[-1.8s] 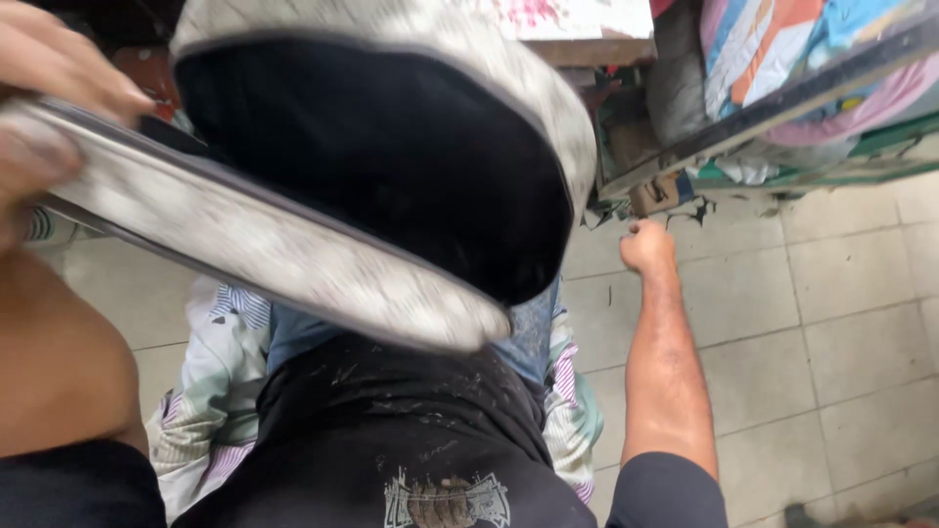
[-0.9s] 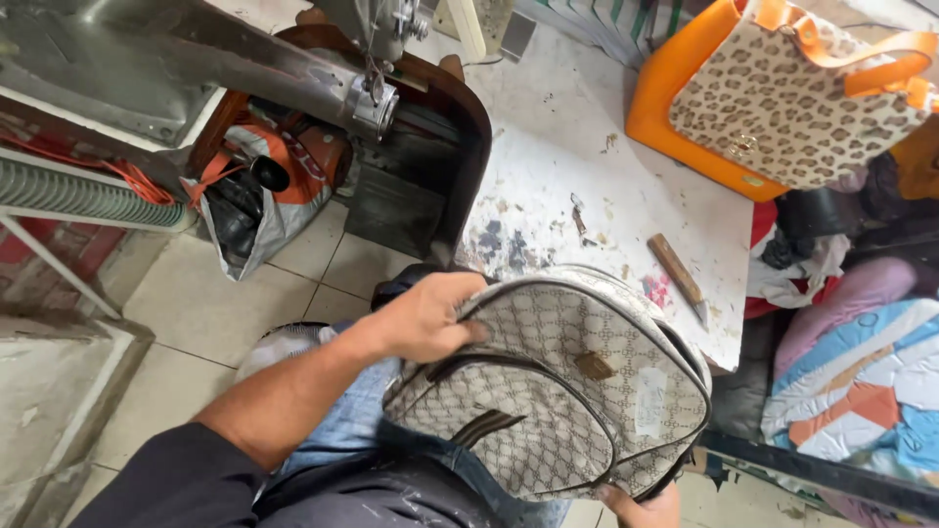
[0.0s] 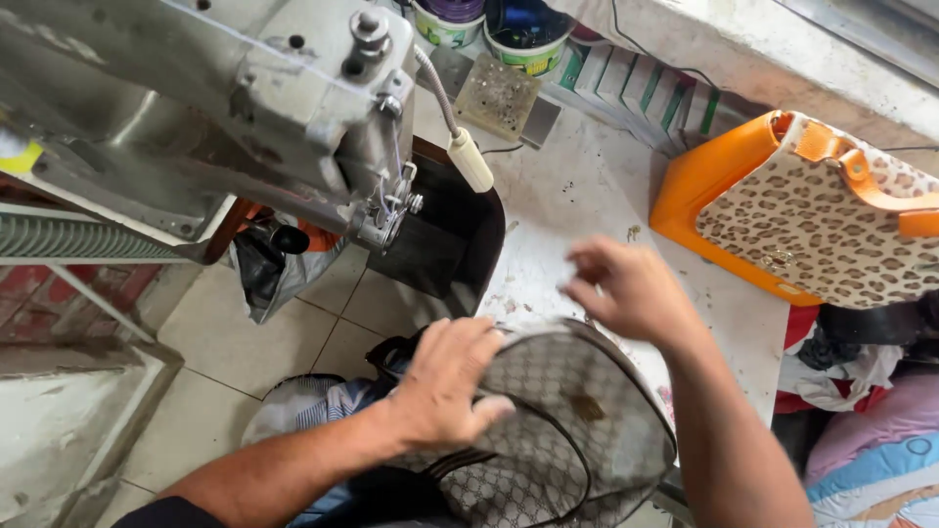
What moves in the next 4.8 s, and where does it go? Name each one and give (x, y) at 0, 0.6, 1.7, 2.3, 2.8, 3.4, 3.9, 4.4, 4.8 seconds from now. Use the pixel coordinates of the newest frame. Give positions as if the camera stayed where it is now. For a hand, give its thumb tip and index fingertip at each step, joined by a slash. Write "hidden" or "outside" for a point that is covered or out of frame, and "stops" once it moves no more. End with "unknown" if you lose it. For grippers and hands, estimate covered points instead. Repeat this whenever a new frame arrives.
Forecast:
beige patterned backpack: (550, 433) (544, 402) (552, 386) (550, 387) (558, 407) (558, 429) (550, 411) (545, 395) (545, 401)
white and green tub with blue spool and parts: (528, 37) (528, 37) (518, 34) (524, 36) (563, 59) (587, 92) (550, 48) (533, 45) (527, 45)
left hand: (511, 405)/(508, 334) (525, 426)/(531, 333) (535, 415)/(531, 330) (537, 412)/(533, 331) (529, 424)/(533, 332) (522, 429)/(530, 336) (526, 423)/(529, 334) (538, 412)/(531, 333) (536, 417)/(530, 333)
right hand: (565, 287)/(569, 258) (531, 73)/(544, 27) (540, 61)/(548, 48) (541, 59)/(553, 48) (574, 93)/(584, 82) (590, 138)/(602, 136) (556, 83)/(569, 74) (543, 70)/(553, 59) (550, 78)/(553, 41)

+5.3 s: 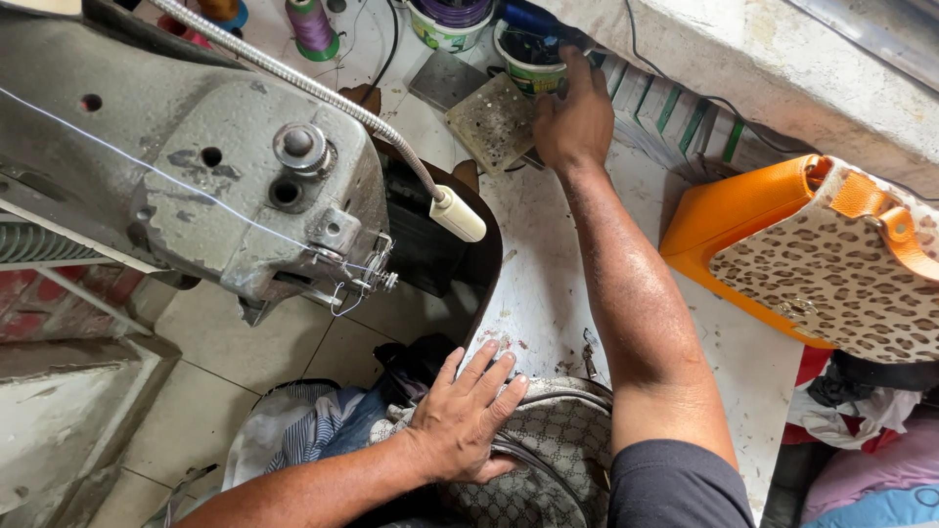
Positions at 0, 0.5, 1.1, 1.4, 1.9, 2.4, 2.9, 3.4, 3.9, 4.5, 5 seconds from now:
beige patterned backpack: (540, 455) (541, 453) (540, 449) (540, 450) (539, 444) (548, 467) (561, 499) (552, 489) (513, 432) (547, 505) outside
white and green tub with blue spool and parts: (531, 56) (530, 56) (529, 55) (530, 55) (538, 55) (570, 80) (607, 202) (623, 226) stops
purple cup of metal parts: (450, 12) (450, 12) (450, 12) (450, 12) (450, 12) hidden hidden hidden outside (512, 143) (664, 391)
left hand: (530, 464)/(523, 381) (530, 463)/(523, 382) (531, 464)/(523, 383) (528, 465)/(524, 383) (528, 466)/(524, 384) (519, 470)/(526, 384) (515, 467)/(528, 386) (519, 477)/(526, 382) (522, 474)/(524, 384) (513, 468)/(526, 389) outside
right hand: (547, 99)/(566, 46) (547, 99)/(564, 49) (542, 93)/(561, 44) (544, 88)/(560, 46) (545, 90)/(564, 73) (566, 127)/(592, 125) (609, 253)/(620, 254) (513, 179)/(509, 135) (456, 18)/outside (522, 192)/(523, 181) (666, 460)/(668, 460)

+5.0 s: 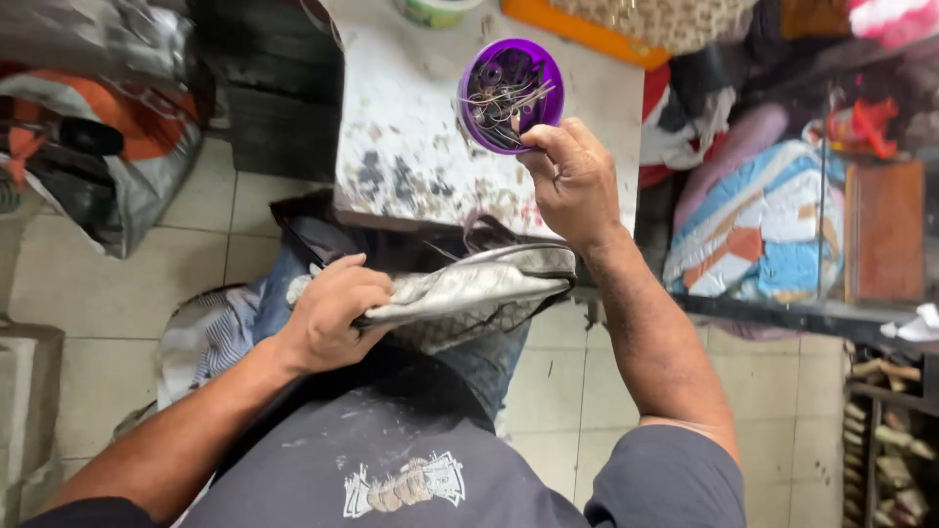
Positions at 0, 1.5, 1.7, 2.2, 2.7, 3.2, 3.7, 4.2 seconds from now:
beige patterned backpack: (448, 293) (481, 271) (475, 250) (489, 251) (489, 251) (489, 251) (473, 293) (466, 288)
purple cup of metal parts: (511, 95) (518, 178) stops
left hand: (400, 327)/(388, 304) (433, 279)/(452, 283) (463, 234)/(467, 239) (517, 177)/(498, 170) (511, 150)/(509, 147) (497, 174)/(488, 146) (458, 321)/(458, 300) (435, 344)/(449, 291)
right hand: (522, 146)/(523, 143) (540, 173)/(547, 170) (520, 219)/(529, 215) (529, 231)/(533, 238) (543, 221)/(545, 214) (543, 204)/(540, 200) (515, 196)/(522, 201) (567, 180)/(570, 182)

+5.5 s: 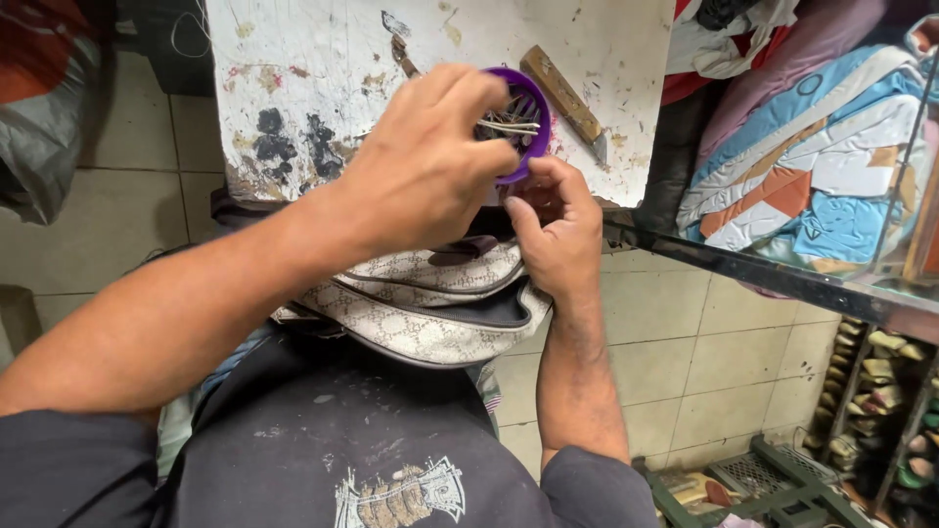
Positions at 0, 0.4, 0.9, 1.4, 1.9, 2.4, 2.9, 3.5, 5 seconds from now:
beige patterned backpack: (425, 301) (425, 301) (425, 301) (425, 301) (425, 301) (425, 301) (425, 301) (425, 301) (467, 218)
purple cup of metal parts: (514, 123) (518, 153) stops
small metal zipper slider: hidden hidden hidden hidden (461, 55) (486, 120) (516, 108) (597, 150) hidden
left hand: (501, 163)/(489, 165) (524, 139)/(496, 151) unknown
right hand: (512, 198)/(528, 163) (516, 207)/(525, 190) (528, 198)/(534, 192) (530, 195)/(540, 191) (532, 203)/(543, 194) (482, 160)/(504, 116) (525, 122)/(528, 111) (572, 163)/(598, 152) (492, 395)/(497, 379)

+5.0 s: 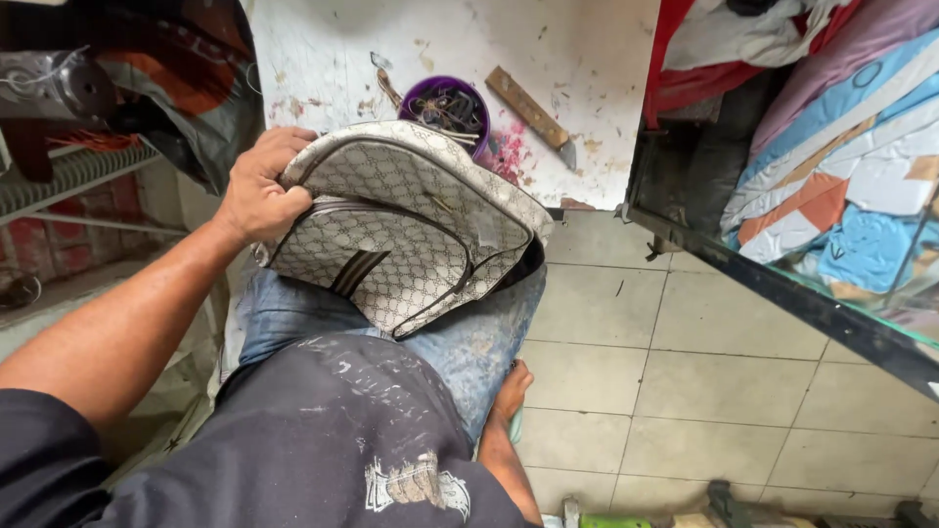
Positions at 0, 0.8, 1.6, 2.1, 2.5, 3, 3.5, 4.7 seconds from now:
beige patterned backpack: (403, 227) (376, 299) (383, 392) (408, 403) (387, 426) (464, 346) (466, 331) (449, 349)
small metal zipper slider: hidden (552, 377) (419, 454) (466, 478) (562, 457) hidden hidden (474, 410)
left hand: (300, 192)/(311, 176) (327, 290)/(292, 299) (381, 433)/(365, 426) (387, 414)/(399, 424) (370, 451)/(351, 442) (407, 293)/(419, 288) (443, 427)/(474, 360) (469, 391)/(473, 391)
right hand: (508, 374)/(518, 361) (548, 380)/(558, 375) (421, 454)/(418, 458) (460, 478)/(468, 474) (554, 453)/(562, 451) (535, 424)/(533, 404) (514, 380)/(519, 377) (479, 409)/(476, 412)

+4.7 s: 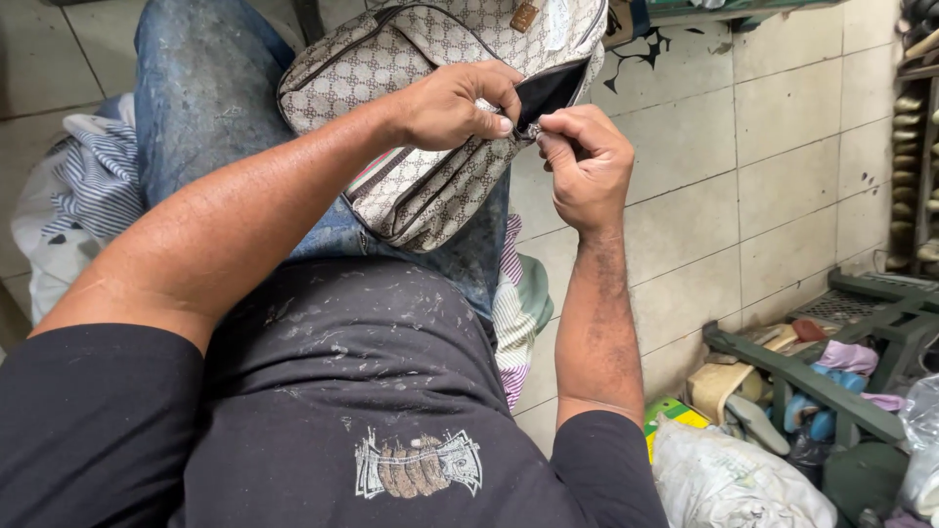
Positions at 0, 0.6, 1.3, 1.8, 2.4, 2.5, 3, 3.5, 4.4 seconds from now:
beige patterned backpack: (440, 125) (436, 126) (430, 124) (429, 127) (428, 131) stops
small metal zipper slider: (534, 132) (528, 139) (517, 136) (515, 140) (524, 140) (521, 140) stops
right hand: (542, 127)/(539, 127) (539, 141)/(533, 137) (530, 134)/(525, 135) (516, 141)/(525, 146) (535, 142)/(532, 146) (535, 144)/(529, 146) (528, 146)/(524, 147) (529, 141)/(530, 134) (524, 135)/(542, 111)

